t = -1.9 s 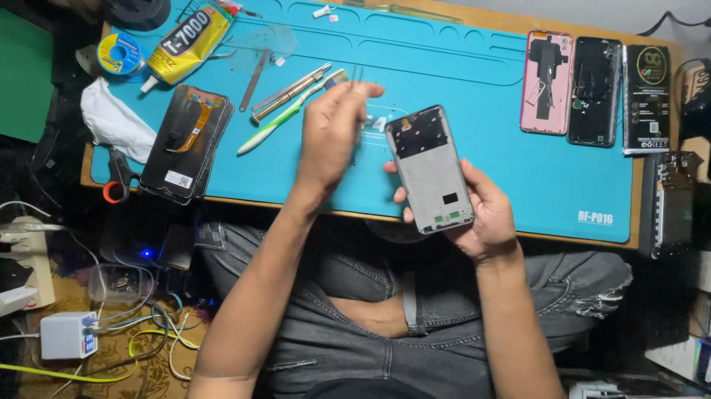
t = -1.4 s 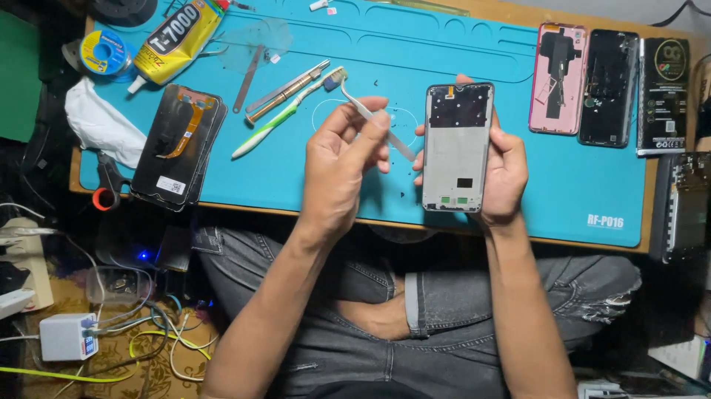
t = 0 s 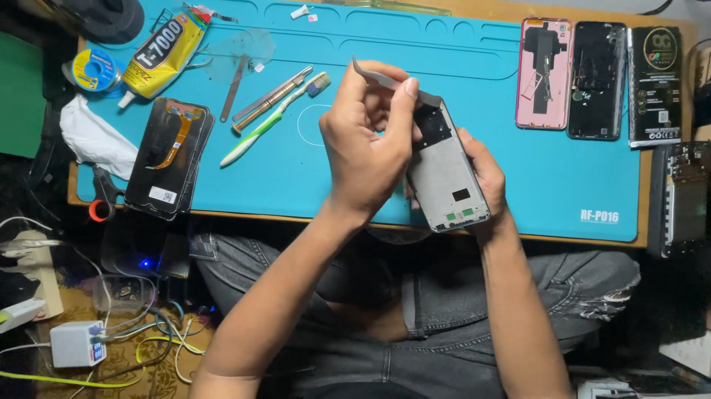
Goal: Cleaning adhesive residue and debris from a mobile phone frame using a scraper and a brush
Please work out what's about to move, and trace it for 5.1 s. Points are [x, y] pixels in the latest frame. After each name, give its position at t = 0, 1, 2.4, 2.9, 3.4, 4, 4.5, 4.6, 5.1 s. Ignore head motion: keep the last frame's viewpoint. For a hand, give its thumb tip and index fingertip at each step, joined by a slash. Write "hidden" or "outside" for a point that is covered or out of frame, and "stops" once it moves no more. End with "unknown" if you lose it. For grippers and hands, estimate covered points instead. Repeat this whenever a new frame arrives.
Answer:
grey and black phone frame: [443, 167] [444, 167] [446, 160] [462, 169] [444, 144] [442, 141] [441, 136] [446, 161] [446, 157]
curved metal tweezers: [394, 84] [407, 94] [417, 102] [447, 129] [458, 150] [455, 155] [460, 155] [425, 130] [419, 95]
left hand: [413, 88]/[406, 81] [426, 102]/[423, 98] [432, 107]/[430, 105] [460, 139]/[457, 136] [467, 167]/[463, 163] [463, 169]/[461, 166] [472, 171]/[470, 164] [432, 132]/[437, 129] [433, 102]/[434, 97]
right hand: [464, 135]/[421, 129] [465, 134]/[424, 139] [466, 130]/[435, 125] [466, 131]/[426, 101] [470, 129]/[434, 98] [476, 123]/[437, 106] [479, 122]/[437, 107] [465, 124]/[435, 108] [471, 126]/[435, 126]

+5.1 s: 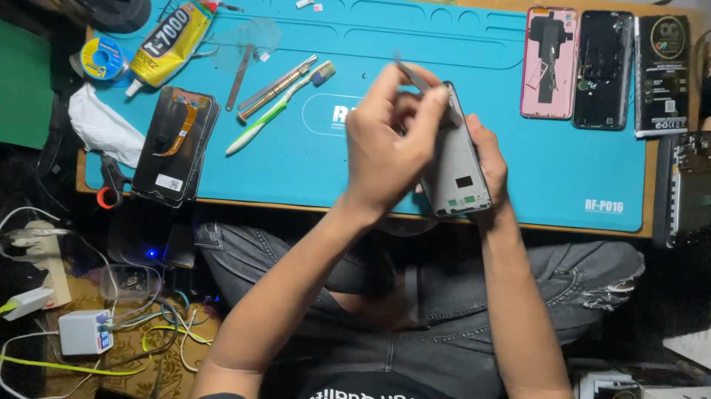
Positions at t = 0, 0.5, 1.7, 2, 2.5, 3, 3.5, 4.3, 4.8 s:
grey and black phone frame: [452, 152] [450, 145] [449, 136] [453, 142] [432, 137] [438, 132] [451, 137] [444, 115] [447, 117]
curved metal tweezers: [425, 88] [430, 74] [421, 94] [433, 107] [386, 67] [401, 82] [428, 107] [442, 119] [447, 135]
left hand: [439, 95]/[440, 90] [445, 85]/[445, 77] [436, 100]/[428, 95] [444, 117]/[439, 112] [405, 68]/[394, 65] [418, 84]/[412, 80] [437, 106]/[440, 102] [451, 128]/[450, 120] [457, 140]/[456, 135]
right hand: [478, 121]/[441, 121] [478, 111]/[439, 110] [468, 104]/[429, 98] [470, 104]/[433, 100] [455, 111]/[414, 86] [465, 103]/[425, 88] [473, 97]/[443, 123] [473, 103]/[440, 87] [473, 101]/[436, 101]

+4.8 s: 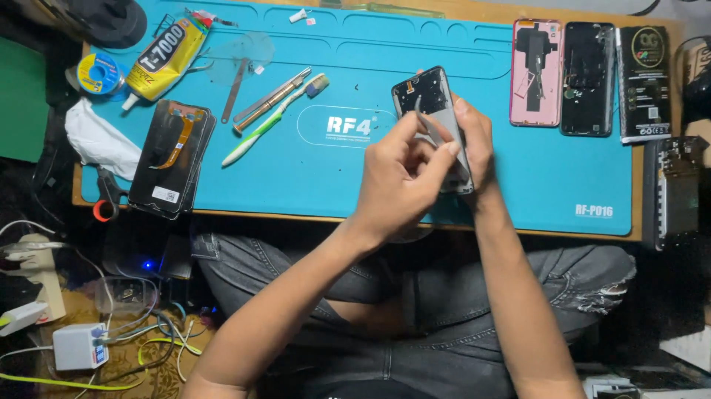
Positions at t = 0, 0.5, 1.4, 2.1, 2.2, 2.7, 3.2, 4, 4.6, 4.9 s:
grey and black phone frame: [439, 124] [427, 140] [440, 137] [436, 146] [439, 122] [442, 130] [426, 143] [439, 123] [436, 139] [443, 141]
curved metal tweezers: [439, 141] [397, 94] [417, 90] [411, 115] [439, 133] [423, 121] [400, 110] [427, 130] [408, 87] [423, 101]
left hand: [448, 146]/[447, 141] [412, 97]/[408, 92] [429, 98]/[428, 89] [419, 117]/[420, 113] [449, 140]/[445, 134] [432, 127]/[431, 122] [409, 110]/[411, 106] [436, 130]/[434, 126] [423, 93]/[420, 87] [435, 108]/[432, 101]
right hand: [463, 108]/[428, 109] [454, 113]/[416, 97] [464, 107]/[424, 88] [450, 106]/[421, 136] [470, 105]/[434, 102] [460, 112]/[426, 100] [449, 108]/[414, 132] [462, 109]/[426, 94] [463, 112]/[427, 111] [462, 108]/[422, 97]

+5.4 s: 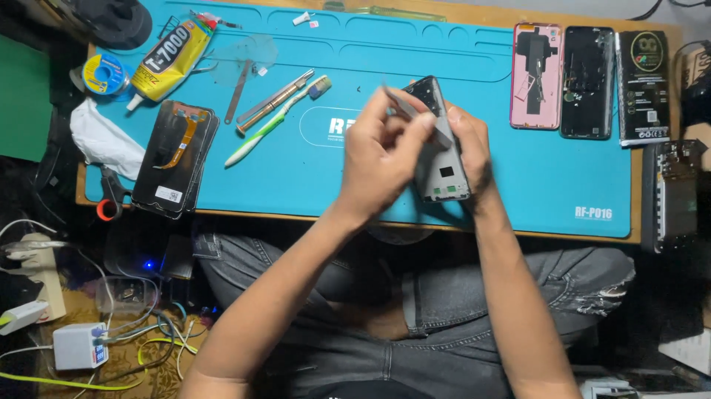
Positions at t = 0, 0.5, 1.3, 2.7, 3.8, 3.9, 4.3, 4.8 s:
grey and black phone frame: [438, 146] [437, 145] [426, 144] [427, 141] [424, 141] [444, 129] [431, 144] [437, 124]
curved metal tweezers: [416, 115] [414, 120] [402, 118] [382, 74] [385, 97] [424, 126] [404, 121] [434, 146]
left hand: [424, 119]/[425, 112] [424, 122]/[425, 115] [414, 119]/[415, 114] [398, 76]/[391, 67] [400, 93]/[395, 90] [437, 126]/[431, 124] [416, 120]/[415, 118] [446, 153]/[442, 148]
right hand: [451, 111]/[421, 139] [452, 108]/[419, 127] [447, 118]/[412, 93] [450, 119]/[416, 96] [442, 117]/[416, 141] [466, 110]/[432, 112] [450, 107]/[417, 130] [464, 109]/[430, 91]

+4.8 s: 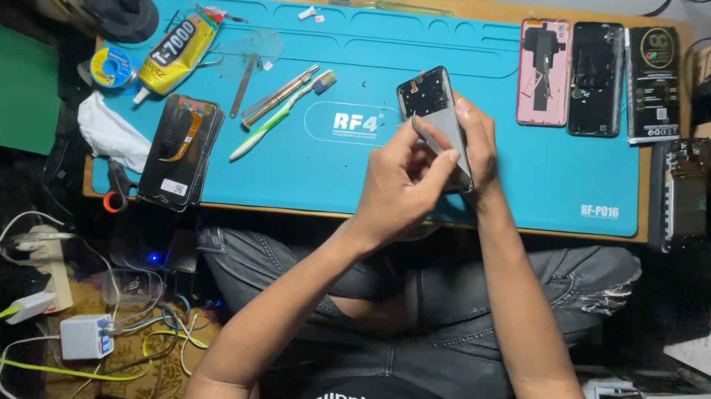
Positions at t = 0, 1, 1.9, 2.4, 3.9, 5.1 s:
grey and black phone frame: [440, 125] [439, 140] [437, 123] [438, 133] stops
curved metal tweezers: [437, 147] [414, 116] [422, 134] [415, 132] [408, 135] [406, 141]
left hand: [449, 154]/[445, 149] [425, 117]/[427, 114] [440, 134]/[435, 130] [428, 132]/[427, 129] [420, 134]/[420, 131] [421, 139]/[418, 134]
right hand: [467, 110]/[433, 92] [461, 106]/[428, 134] [448, 121]/[449, 97] [454, 108]/[438, 147] [450, 105]/[429, 145] [469, 102]/[437, 119]

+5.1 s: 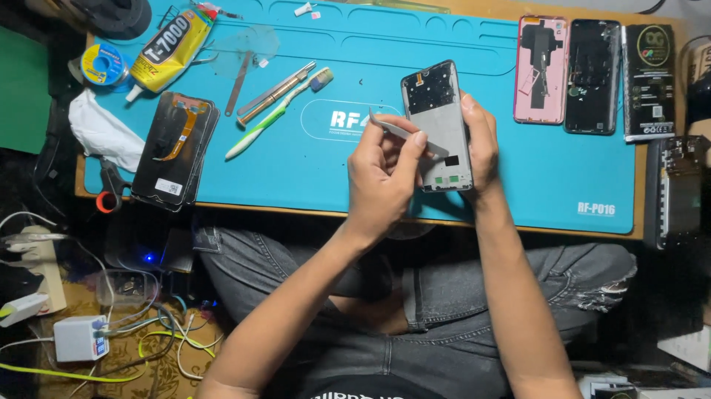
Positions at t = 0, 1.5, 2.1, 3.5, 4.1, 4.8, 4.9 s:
curved metal tweezers: [407, 136] [388, 124] [399, 132] [387, 126] [379, 123] [379, 125] [388, 129]
left hand: [422, 135]/[419, 130] [400, 119]/[395, 115] [413, 131]/[406, 126] [401, 126]/[396, 121] [393, 121]/[388, 117] [394, 123]/[389, 118] [402, 129]/[397, 123]
right hand: [470, 97]/[437, 114] [458, 101]/[425, 130] [454, 103]/[424, 128] [449, 103]/[422, 133] [453, 110]/[416, 102] [445, 106]/[418, 135] [447, 105]/[421, 133]

